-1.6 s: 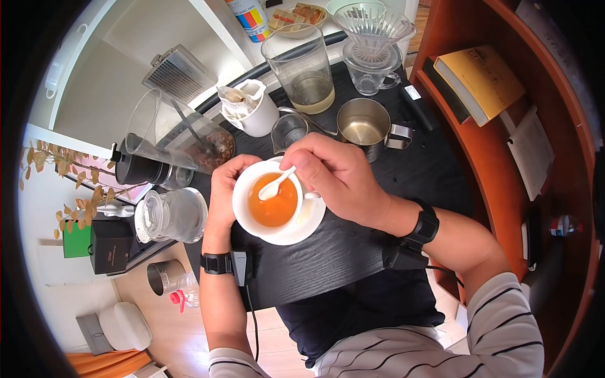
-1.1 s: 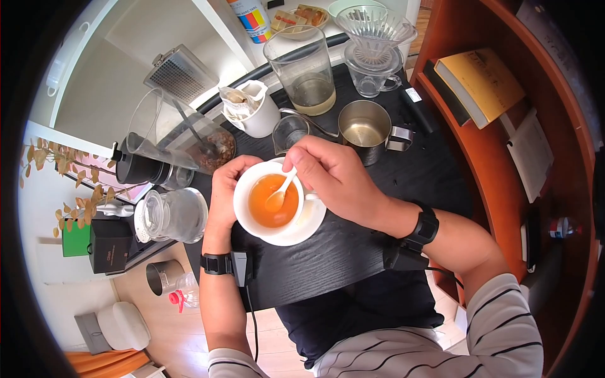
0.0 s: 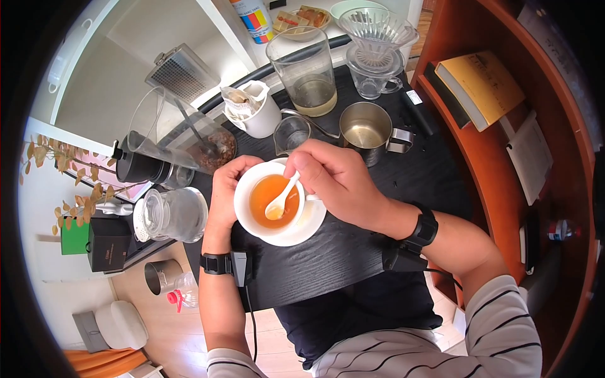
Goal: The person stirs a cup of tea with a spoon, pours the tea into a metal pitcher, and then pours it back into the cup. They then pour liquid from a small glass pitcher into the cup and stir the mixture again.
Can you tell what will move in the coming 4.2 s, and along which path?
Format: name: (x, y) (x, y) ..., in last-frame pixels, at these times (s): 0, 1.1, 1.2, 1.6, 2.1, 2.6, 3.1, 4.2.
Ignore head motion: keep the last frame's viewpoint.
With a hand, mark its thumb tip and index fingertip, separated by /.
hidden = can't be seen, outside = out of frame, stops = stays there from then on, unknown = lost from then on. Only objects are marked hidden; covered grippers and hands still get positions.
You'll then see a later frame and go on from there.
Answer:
left hand: (267, 178)/(264, 168) (267, 178)/(264, 171) (268, 178)/(264, 171) (268, 177)/(265, 171) (265, 174)/(263, 169) (264, 168)/(263, 167) stops
right hand: (294, 161)/(293, 174) (284, 177)/(284, 171) (285, 175)/(283, 168) stops

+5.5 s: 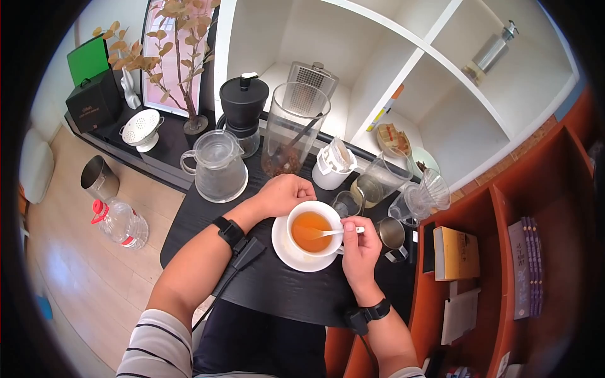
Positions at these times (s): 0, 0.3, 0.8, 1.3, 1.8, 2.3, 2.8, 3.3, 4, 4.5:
right hand: (346, 223)/(342, 221) (346, 223)/(343, 220) (346, 223)/(343, 220) (345, 223)/(343, 220) (344, 224)/(343, 220) (342, 219)/(340, 215) (343, 230)/(345, 223) (350, 224)/(345, 219) (354, 229)/(347, 225) (360, 223)/(349, 225)

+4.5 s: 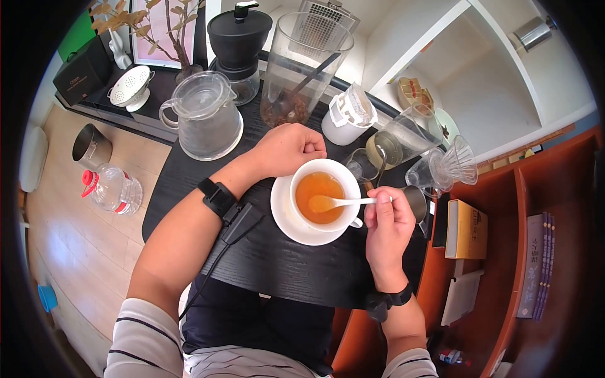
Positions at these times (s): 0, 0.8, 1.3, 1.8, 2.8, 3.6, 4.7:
small white spoon: (346, 201) (344, 204) (344, 192) (347, 187) (346, 206) (346, 195) (344, 200)

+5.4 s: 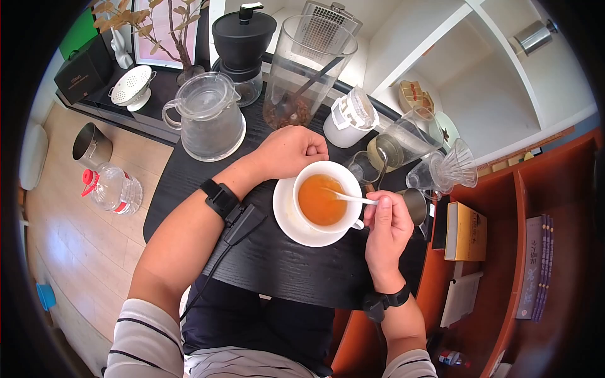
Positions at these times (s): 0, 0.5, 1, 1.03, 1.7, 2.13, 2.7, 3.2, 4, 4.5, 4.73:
small white spoon: (346, 198) (350, 191) (346, 207) (346, 206) (348, 210) (351, 190) (347, 209) (351, 197) stops

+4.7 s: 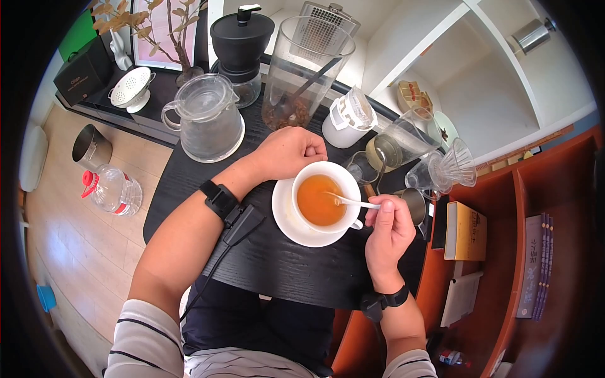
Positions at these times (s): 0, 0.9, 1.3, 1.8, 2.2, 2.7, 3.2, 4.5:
small white spoon: (351, 201) (349, 202) (348, 206) (346, 211) (346, 211) (351, 212) (355, 212) (354, 219)
right hand: (385, 200)/(370, 200) (384, 200)/(368, 199) (387, 204)/(371, 202) (383, 203)/(367, 204) (384, 205)/(367, 203) (381, 205)/(368, 202) (375, 207)/(367, 203) (370, 211)/(367, 205)

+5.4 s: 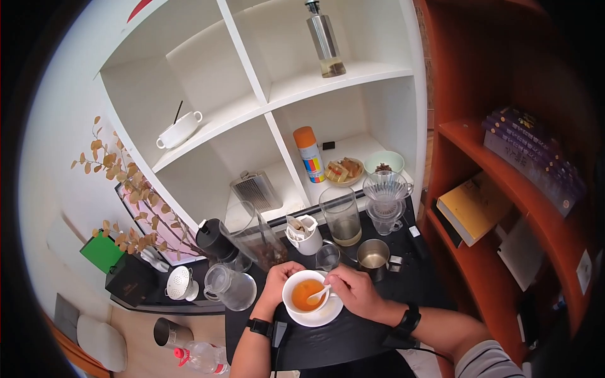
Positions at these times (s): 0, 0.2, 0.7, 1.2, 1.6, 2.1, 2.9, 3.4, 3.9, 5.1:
small white spoon: (320, 293) (316, 286) (320, 291) (324, 285) (321, 278) (322, 285) (320, 278) (325, 292) (325, 281) (327, 292)

